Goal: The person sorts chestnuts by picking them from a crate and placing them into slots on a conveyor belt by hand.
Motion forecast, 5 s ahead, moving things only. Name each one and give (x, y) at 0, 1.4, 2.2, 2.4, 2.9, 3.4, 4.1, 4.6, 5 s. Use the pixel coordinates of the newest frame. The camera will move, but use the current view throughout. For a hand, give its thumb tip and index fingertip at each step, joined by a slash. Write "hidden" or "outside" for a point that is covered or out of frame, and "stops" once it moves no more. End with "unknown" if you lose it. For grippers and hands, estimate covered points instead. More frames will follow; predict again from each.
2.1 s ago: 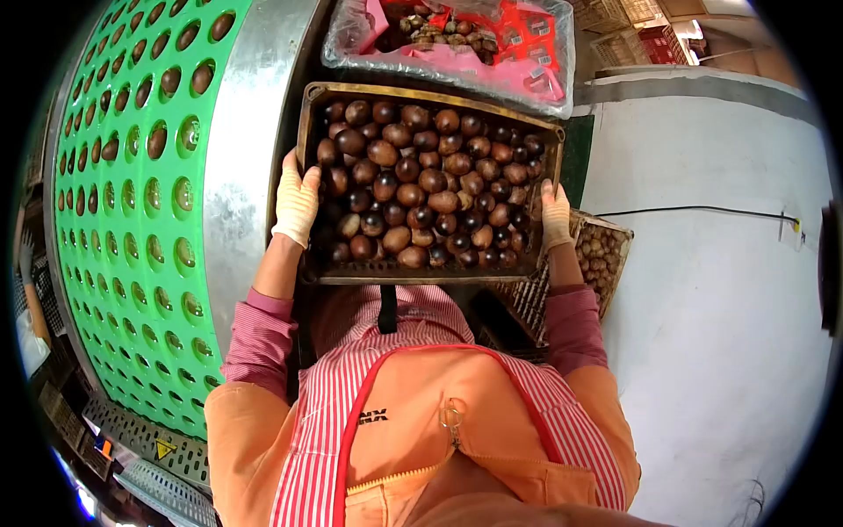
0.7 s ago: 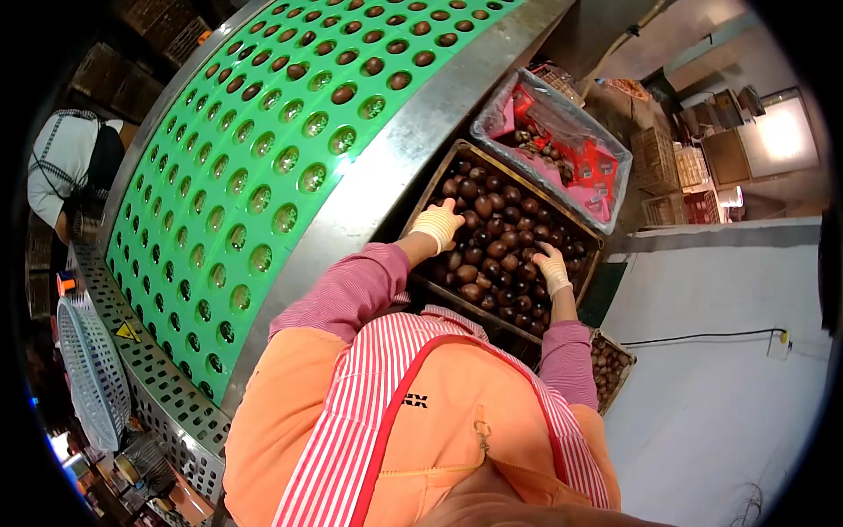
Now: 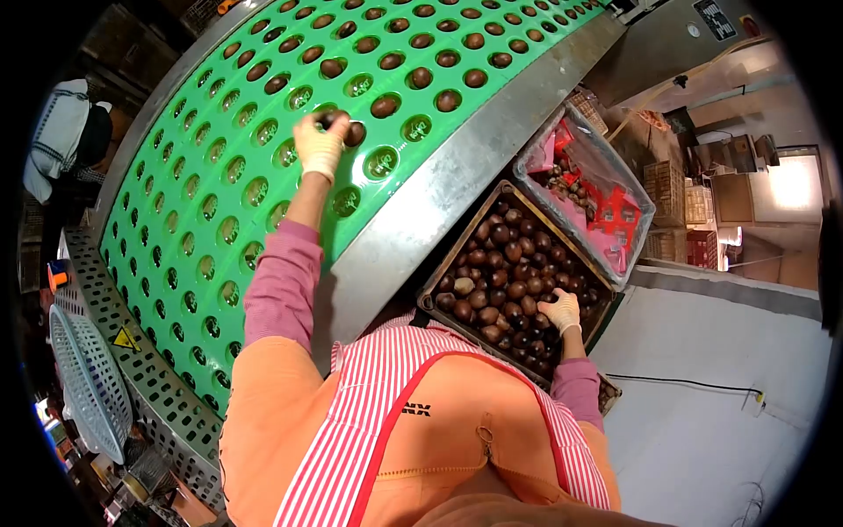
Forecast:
dark chestnut: hidden hidden (360, 76) (473, 111) hidden hidden hidden hidden hidden
double handful of chestnuts: hidden hidden hidden hidden hidden (518, 285) (511, 282) (517, 239) (291, 227)
left hand: (346, 120)/(326, 116) (286, 202)/(269, 181) (321, 205)/(312, 179) (387, 183)/(386, 151) (493, 314)/(503, 257) (504, 317)/(516, 259) (515, 309)/(511, 250) (521, 270)/(520, 198) (308, 236)/(262, 198)
right hand: (539, 307)/(555, 290) (379, 177)/(358, 170) (358, 79)/(342, 58) (468, 116)/(467, 104) (532, 337)/(565, 308) (518, 307)/(536, 269) (525, 273)/(519, 260) (536, 231)/(526, 204) (277, 217)/(282, 194)

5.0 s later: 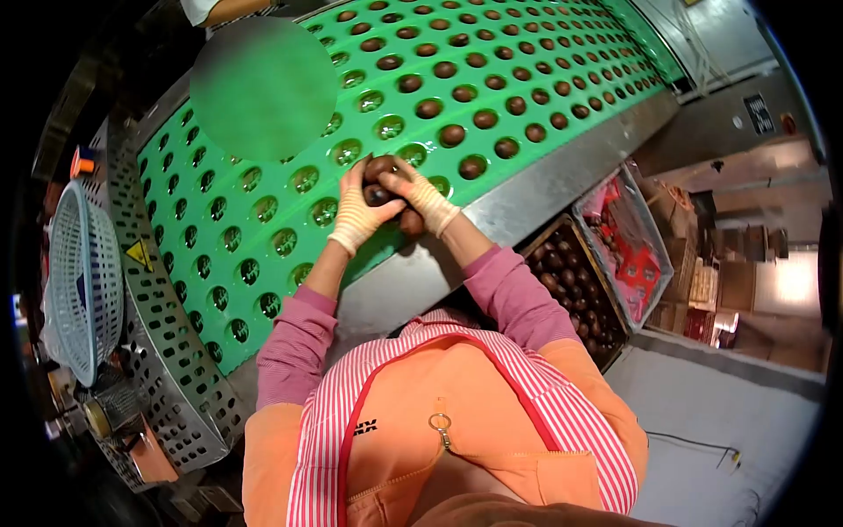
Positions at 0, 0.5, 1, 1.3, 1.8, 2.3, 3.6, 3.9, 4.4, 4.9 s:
double handful of chestnuts: (386, 192) (354, 178) (368, 191) (372, 197) (381, 209) (381, 205) hidden hidden hidden hidden
left hand: (402, 206)/(365, 156) (332, 160)/(336, 152) (345, 144)/(338, 129) (356, 150)/(337, 129) (381, 201)/(379, 181) (385, 220)/(375, 189) (374, 135)/(391, 114) (392, 129)/(378, 110) (438, 183)/(434, 144) (521, 344)/(537, 305)
right hand: (384, 177)/(383, 161) (377, 124)/(390, 104) (378, 140)/(379, 125) (381, 201)/(380, 180) (443, 165)/(445, 151) (544, 257)/(548, 246) (510, 320)/(516, 309) (508, 321)/(515, 309) (506, 322)/(513, 313) (544, 377)/(573, 353)

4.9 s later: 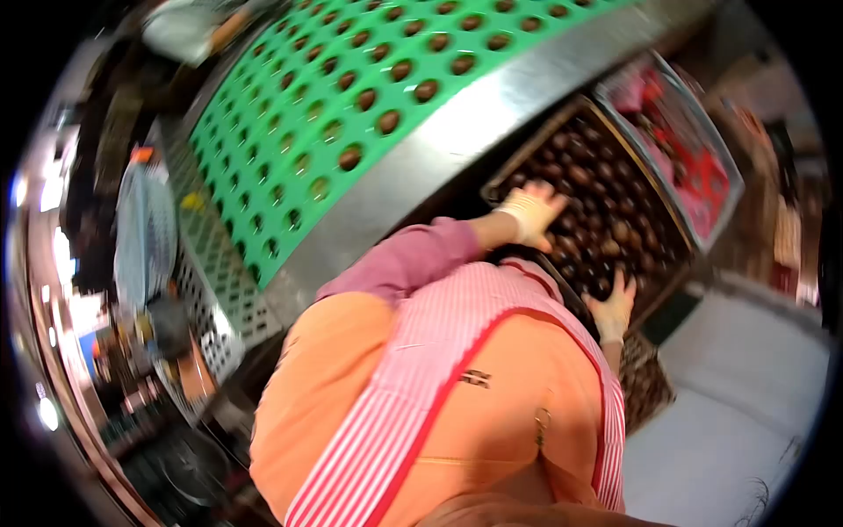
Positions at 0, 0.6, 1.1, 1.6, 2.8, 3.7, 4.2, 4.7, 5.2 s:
double handful of chestnuts: hidden (582, 240) (578, 238) (582, 222) (283, 165) (284, 168) hidden hidden hidden
left hand: (545, 245)/(560, 198) (547, 256)/(575, 202) (552, 261)/(579, 204) (577, 241)/(588, 194) (288, 184)/(282, 176) (303, 166)/(301, 151) (267, 167)/(244, 158) (375, 292)/(378, 277) (397, 323)/(392, 316)
right hand: (586, 296)/(620, 266) (596, 256)/(608, 240) (596, 229)/(588, 217) (601, 215)/(584, 211) (287, 143)/(283, 123) (309, 133)/(301, 116) (415, 216)/(418, 215) (512, 297)/(514, 278) (541, 326)/(543, 316)

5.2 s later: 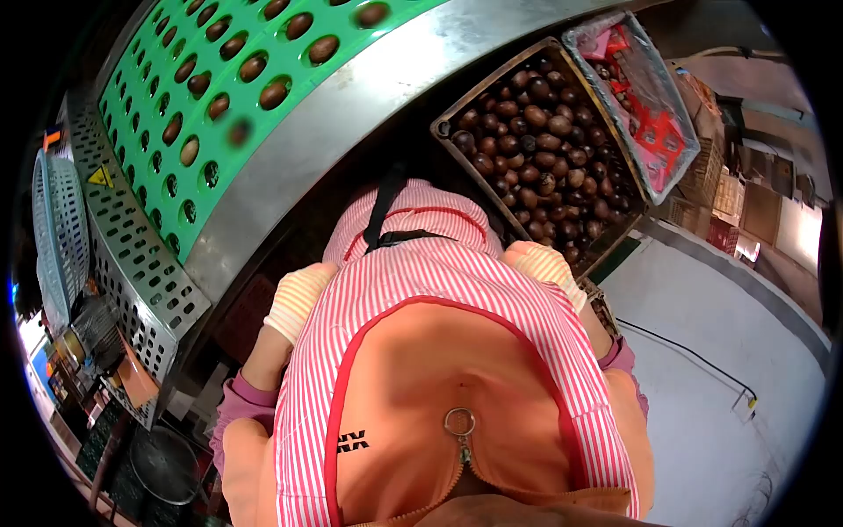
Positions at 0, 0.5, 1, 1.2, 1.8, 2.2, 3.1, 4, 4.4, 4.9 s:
double handful of chestnuts: hidden hidden hidden (561, 153) (556, 161) (557, 162) (459, 67) (311, 46) (307, 39) hidden
left hand: (340, 288)/(332, 280) (358, 275)/(346, 266) (524, 134)/(559, 92) (528, 126)/(566, 93) (532, 178)/(563, 125) (538, 180)/(559, 129) (455, 93)/(446, 33) (319, 58)/(312, 41) (312, 48)/(312, 28) outside
right hand: (504, 280)/(504, 269) (512, 297)/(509, 292) (592, 212)/(622, 185) (582, 194)/(607, 163) (580, 162)/(577, 152) (582, 143)/(560, 141) (460, 44)/(436, 45) outside outside outside

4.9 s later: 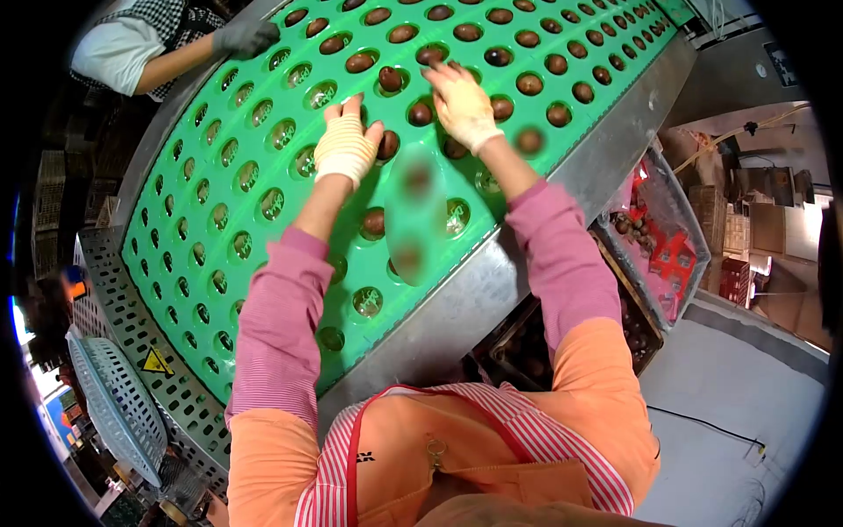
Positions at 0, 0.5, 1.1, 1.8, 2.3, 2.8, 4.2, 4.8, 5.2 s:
small handful of chestnuts: hidden hidden hidden hidden hidden hidden (592, 313) (386, 300) (321, 255)
brown chestnut: hidden hidden hidden hidden hidden hidden (584, 340) (479, 206) (429, 241)
left hand: (378, 125)/(359, 98) (335, 185)/(329, 146) (335, 135)/(330, 110) (368, 114)/(369, 98) (423, 178)/(436, 157) (499, 261)/(495, 217) (582, 341)/(593, 321) (404, 313)/(387, 282) (328, 256)/(310, 226)
right hand: (438, 95)/(423, 72) (399, 82)/(395, 72) (505, 217)/(514, 187) (513, 233)/(529, 210) (518, 231)/(538, 210) (534, 250)/(548, 221) (577, 359)/(590, 333) (484, 238)/(486, 201) (501, 166)/(480, 124)

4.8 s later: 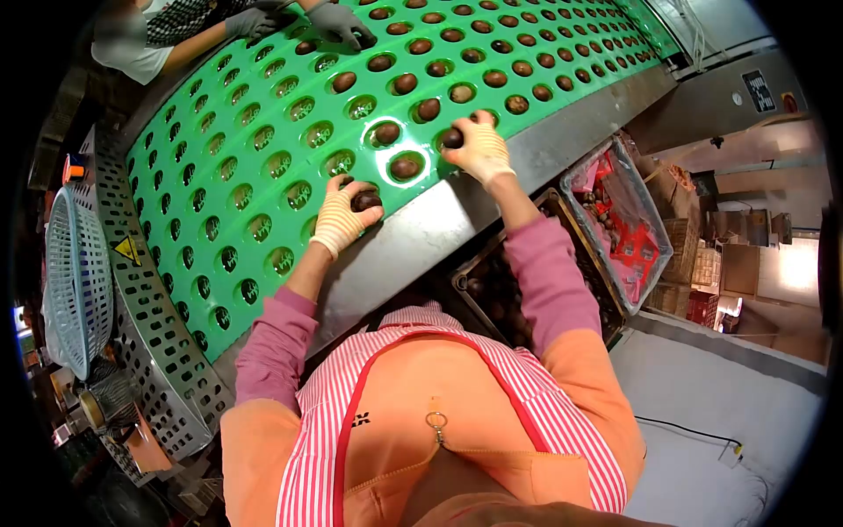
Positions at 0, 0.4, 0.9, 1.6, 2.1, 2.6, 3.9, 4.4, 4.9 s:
small handful of chestnuts: (364, 199) (320, 156) (321, 132) hidden hidden hidden hidden hidden hidden
brown chestnut: (452, 137) (408, 166) stops
double handful of chestnuts: hidden hidden hidden hidden hidden hidden (524, 309) (523, 295) (544, 270)
left hand: (377, 211)/(367, 186) (325, 157)/(318, 131) (325, 139)/(323, 119) (329, 181)/(339, 164) (486, 296)/(505, 254) (500, 323)/(519, 272) (511, 343)/(535, 290) (516, 329)/(528, 276) (550, 305)/(554, 274)
right hand: (453, 157)/(457, 132) (472, 114)/(461, 83) (394, 113)/(378, 96) (433, 150)/(434, 132) (522, 322)/(548, 303) (515, 340)/(539, 310) (540, 301)/(525, 292) (537, 282)/(523, 277) (557, 262)/(545, 253)

